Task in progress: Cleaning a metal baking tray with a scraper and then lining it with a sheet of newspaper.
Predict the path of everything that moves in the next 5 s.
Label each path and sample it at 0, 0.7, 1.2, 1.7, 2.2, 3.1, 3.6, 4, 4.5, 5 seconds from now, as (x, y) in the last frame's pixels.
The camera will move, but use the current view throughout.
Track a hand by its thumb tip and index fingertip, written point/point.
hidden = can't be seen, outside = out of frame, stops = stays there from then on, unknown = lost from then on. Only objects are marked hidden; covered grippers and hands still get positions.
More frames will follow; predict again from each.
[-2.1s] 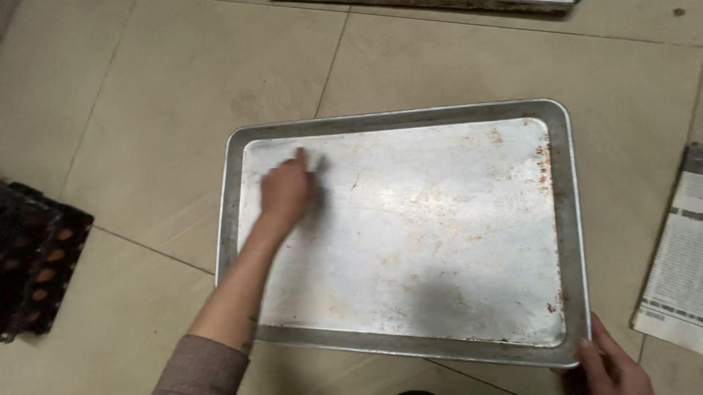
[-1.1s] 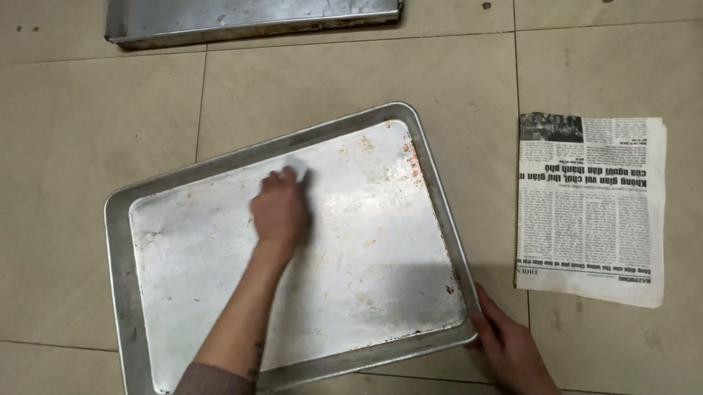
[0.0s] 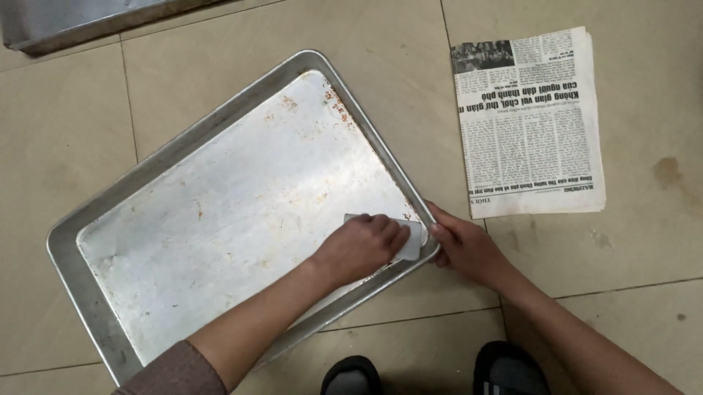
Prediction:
white plastic scraper: (390, 235) (408, 214) (407, 227) (407, 238) (406, 238) (357, 236) (324, 182) (230, 218) (339, 179) (388, 227)
left hand: (391, 241)/(397, 230) (421, 220)/(417, 222) (389, 236)/(394, 242) (388, 253)/(406, 238) (384, 244)/(408, 231) (340, 249)/(370, 218) (324, 195)/(322, 164) (236, 214)/(225, 193) (339, 193)/(336, 164) (377, 241)/(395, 221)
right hand: (434, 225)/(425, 203) (448, 239)/(442, 217) (448, 238)/(443, 217) (449, 240)/(442, 219) (446, 240)/(441, 219) (443, 240)/(437, 218) (436, 237)/(431, 224) (442, 236)/(435, 230) (449, 235)/(437, 232) (442, 236)/(434, 231)

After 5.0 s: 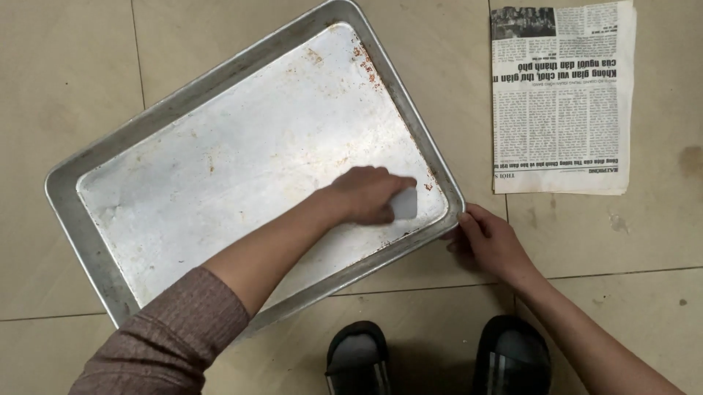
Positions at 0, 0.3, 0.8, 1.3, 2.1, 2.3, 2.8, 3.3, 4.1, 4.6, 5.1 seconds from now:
rounded aluminium baking tray: (256, 176) (256, 179) (255, 188) (259, 189) (236, 216) (457, 153) stops
white plastic scraper: (399, 202) (342, 204) (382, 225) (410, 223) (389, 247) (466, 263) outside hidden hidden hidden hidden
left hand: (387, 216)/(406, 197) (334, 219)/(342, 191) (376, 238)/(387, 211) (401, 231)/(416, 209) (398, 225)/(411, 192) (457, 221)/(463, 186) outside unknown
right hand: (454, 216)/(444, 210) (458, 220)/(444, 233) (444, 231)/(425, 235) (442, 229)/(423, 238) (451, 230)/(425, 249) (459, 261)/(435, 255) outside outside outside outside outside

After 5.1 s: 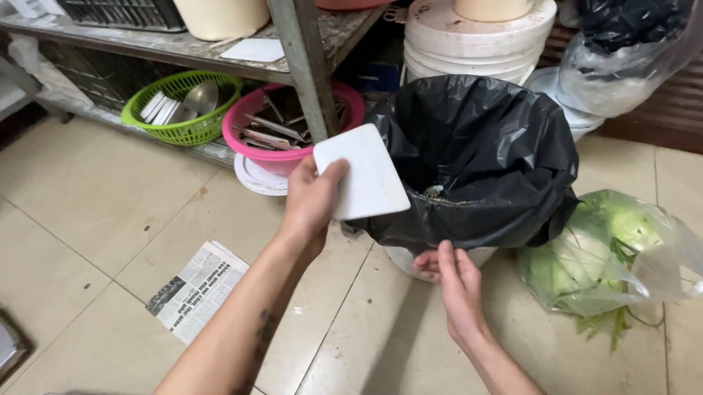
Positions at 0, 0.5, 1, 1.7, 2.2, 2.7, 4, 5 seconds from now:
white plastic scraper: (361, 172) (377, 239) (211, 97) (262, 25) hidden hidden hidden hidden
newspaper sheet: (200, 294) (200, 294) (200, 294) (200, 294) (200, 294) (200, 294) (232, 250) outside
left hand: (340, 167)/(337, 159) (363, 220)/(362, 213) (207, 119)/(197, 108) (363, 260)/(354, 202) outside outside outside outside
right hand: (446, 246)/(425, 257) (444, 241)/(421, 248) (373, 274)/(359, 274) (351, 261)/(320, 235) (280, 295)/(280, 300) (291, 281)/(311, 255) (226, 227)/(235, 232) outside

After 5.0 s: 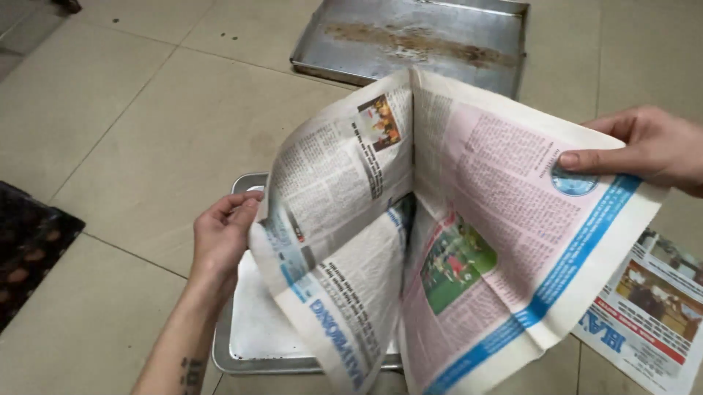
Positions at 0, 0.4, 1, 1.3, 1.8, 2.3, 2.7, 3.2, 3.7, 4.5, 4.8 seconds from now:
newspaper sheet: (423, 225) (360, 235) (347, 223) (358, 230) (342, 251) (349, 256) (342, 252) (337, 244) (333, 247) (352, 255) (352, 254)
left hand: (252, 206)/(261, 198) (208, 175)/(211, 172) (332, 220)/(313, 192) (357, 256)/(350, 216) (333, 280)/(331, 239) (193, 244)/(191, 251) (182, 257)/(180, 266) (408, 244)/(404, 211) (413, 232)/(406, 212) (285, 208)/(275, 195) (247, 210)/(238, 197)
right hand: (570, 170)/(562, 160) (469, 153)/(482, 140) (399, 225)/(412, 189) (407, 229)/(422, 199) (418, 218)/(431, 195) (421, 233)/(443, 211) (411, 221)/(428, 196) (416, 210)/(427, 186) (421, 191)/(429, 173) stops

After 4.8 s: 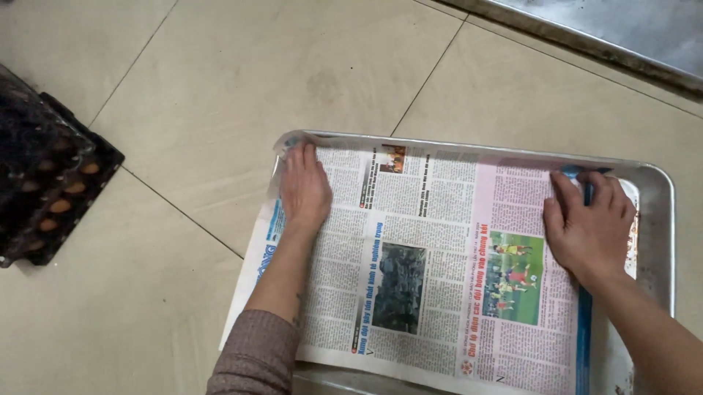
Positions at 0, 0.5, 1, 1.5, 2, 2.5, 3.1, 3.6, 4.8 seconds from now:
rounded aluminium baking tray: (456, 280) (456, 280) (456, 280) (456, 280) (456, 280) (456, 280) (456, 280) (464, 271) (440, 239)
newspaper sheet: (426, 252) (430, 248) (428, 248) (424, 241) (426, 237) (420, 241) (428, 249) (436, 241) (416, 227)
left hand: (317, 165)/(310, 145) (321, 156)/(313, 139) (405, 192)/(397, 162) (324, 154)/(312, 134) (444, 264)/(444, 229) (433, 265)/(433, 230) (412, 265)/(410, 242) (321, 323)/(337, 322) (511, 204)/(522, 176)
right hand: (550, 200)/(561, 175) (554, 201)/(564, 176) (547, 201)/(561, 168) (544, 200)/(559, 169) (551, 213)/(573, 177) (514, 204)/(525, 178) (556, 194)/(567, 184) (683, 192)/(686, 188) (524, 228)/(547, 193)

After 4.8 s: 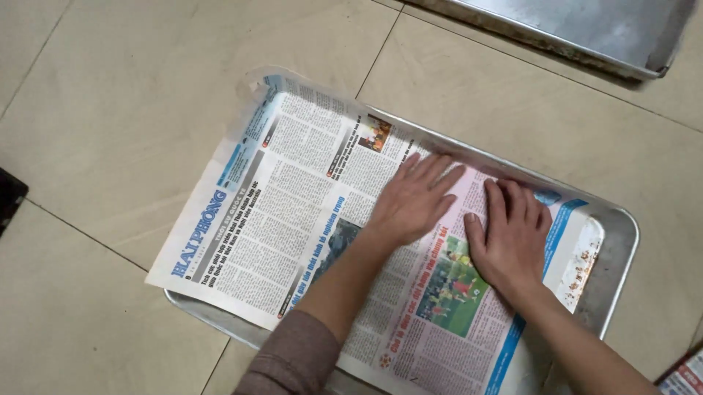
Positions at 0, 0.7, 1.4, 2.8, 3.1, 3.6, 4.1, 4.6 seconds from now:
newspaper sheet: (371, 233) (388, 235) (377, 223) (373, 229) (385, 231) stops
left hand: (454, 198)/(461, 170) (336, 198)/(321, 165) (316, 187)/(305, 159) (288, 112)/(243, 74) (280, 102)/(274, 98) (278, 94)/(276, 104) (342, 229)/(319, 195) (341, 224)/(319, 190)
right hand: (471, 218)/(488, 183) (475, 222)/(503, 188) (292, 119)/(287, 95) (287, 130)/(275, 105) (282, 131)/(274, 107) (282, 134)/(272, 108) (285, 133)/(281, 105) (312, 151)/(310, 127)

